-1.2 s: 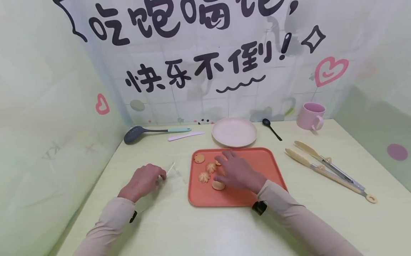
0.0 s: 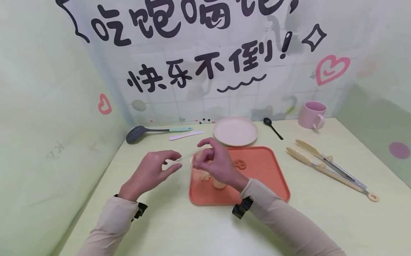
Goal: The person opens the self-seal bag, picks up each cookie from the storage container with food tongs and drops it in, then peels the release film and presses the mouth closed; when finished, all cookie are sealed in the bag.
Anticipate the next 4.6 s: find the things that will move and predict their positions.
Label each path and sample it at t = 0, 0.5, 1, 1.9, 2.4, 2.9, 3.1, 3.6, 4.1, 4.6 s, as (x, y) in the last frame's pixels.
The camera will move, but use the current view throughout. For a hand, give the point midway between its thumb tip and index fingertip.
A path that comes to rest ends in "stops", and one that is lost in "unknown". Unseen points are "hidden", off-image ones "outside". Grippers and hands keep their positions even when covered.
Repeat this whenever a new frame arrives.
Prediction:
clear self-seal plastic bag: (189, 174) (191, 172) (187, 167) (194, 176) (183, 191) (183, 161) (195, 157) (187, 162) (182, 157) (169, 163)
left hand: (183, 165) (186, 164) (179, 162) (187, 174) (186, 174) (159, 145) (181, 150) (197, 159) (175, 151) (160, 162)
right hand: (195, 157) (199, 156) (210, 141) (195, 162) (200, 169) (210, 155) (206, 155) (200, 160) (203, 162) (270, 161)

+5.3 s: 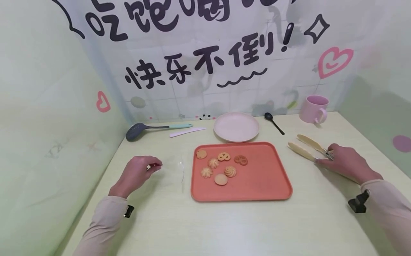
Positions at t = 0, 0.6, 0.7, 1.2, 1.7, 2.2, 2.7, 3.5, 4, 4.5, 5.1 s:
beige-tipped food tongs: (328, 160) (288, 156) (281, 157) (275, 158) (272, 156) (244, 160) (217, 166) (192, 169) (213, 169) (258, 169) (263, 169)
dark brown pretzel cookie: (241, 160) (241, 160) (241, 160) (241, 160) (238, 157) (208, 163) (185, 169) (165, 173) stops
right hand: (326, 157) (288, 158) (281, 160) (273, 161) (271, 160) (243, 164) (215, 169) (191, 172) (213, 173) (257, 172) (264, 171)

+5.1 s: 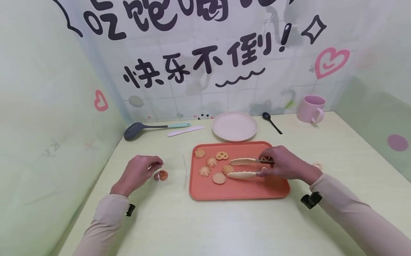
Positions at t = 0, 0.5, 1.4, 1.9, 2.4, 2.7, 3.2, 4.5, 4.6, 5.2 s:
beige-tipped food tongs: (261, 168) (256, 164) (201, 167) (190, 169) (217, 166) (243, 171) (251, 176) (200, 167) (196, 167) (188, 169)
swirled round cookie: (228, 170) (223, 166) (174, 170) (165, 173) stops
plain round cookie: (219, 178) (219, 178) (219, 178) (219, 178) (219, 178) (219, 178) (219, 178) (173, 170) (169, 171) (160, 173)
right hand: (261, 170) (256, 168) (203, 171) (191, 172) (216, 170) (241, 173) (251, 178) (204, 171) (200, 171) (189, 172)

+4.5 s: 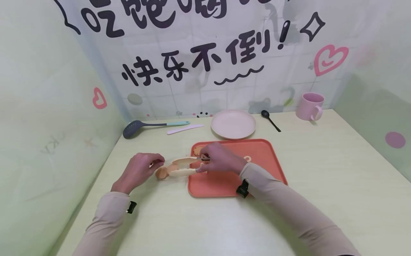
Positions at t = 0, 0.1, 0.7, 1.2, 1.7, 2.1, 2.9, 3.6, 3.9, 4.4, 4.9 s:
beige-tipped food tongs: (199, 164) (194, 165) (187, 166) (217, 165) (232, 167) (232, 165) (215, 162) (188, 166) (195, 166) (231, 158) (235, 153)
plain round cookie: (172, 168) (168, 169) (159, 171) (153, 176) (153, 176) (153, 176) hidden hidden hidden hidden hidden
flower-shaped cookie: (204, 168) (204, 168) (204, 168) (204, 168) (204, 168) (204, 168) (186, 165) (161, 169) stops
right hand: (202, 169) (198, 169) (188, 170) (216, 169) (230, 170) (230, 166) (216, 167) (190, 169) (197, 169) (229, 162) (235, 157)

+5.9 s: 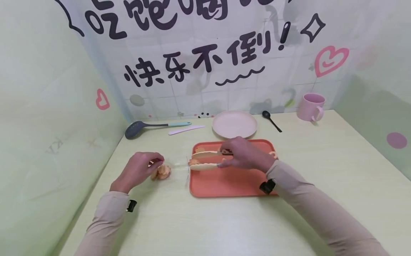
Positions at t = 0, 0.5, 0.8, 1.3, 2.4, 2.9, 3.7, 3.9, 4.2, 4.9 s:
beige-tipped food tongs: (222, 159) (204, 165) (195, 165) (187, 165) (242, 152) (247, 151) (214, 162) (208, 164) (197, 163) (191, 165)
flower-shaped cookie: (194, 162) (178, 169) (168, 166) (161, 167) (163, 169) (163, 169) (163, 169) (163, 169) hidden hidden
light golden pretzel cookie: (224, 151) (224, 151) (224, 151) (224, 151) (224, 151) (223, 151) (187, 164) (182, 166) (171, 165) (168, 166)
right hand: (222, 163) (206, 170) (196, 170) (188, 169) (241, 156) (249, 157) (217, 166) (210, 168) (201, 168) (195, 169)

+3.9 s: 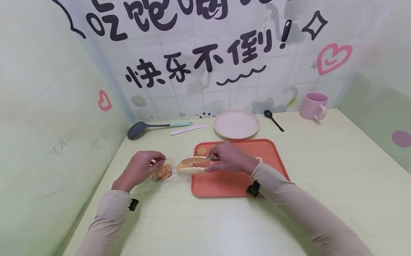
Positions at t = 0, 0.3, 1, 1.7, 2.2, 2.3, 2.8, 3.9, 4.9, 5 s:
beige-tipped food tongs: (209, 164) (198, 163) (193, 165) (227, 152) (224, 151) (223, 151) (221, 155) (194, 168) (189, 168) (190, 169)
light golden pretzel cookie: (183, 166) (172, 165) (169, 166) (174, 175) stops
round scalloped cookie: (202, 151) (202, 151) (202, 151) (202, 151) (202, 151) (202, 151) (197, 155) (164, 170) stops
right hand: (211, 168) (202, 168) (196, 169) (229, 157) (226, 156) (225, 156) (223, 159) (199, 171) (192, 172) (194, 172)

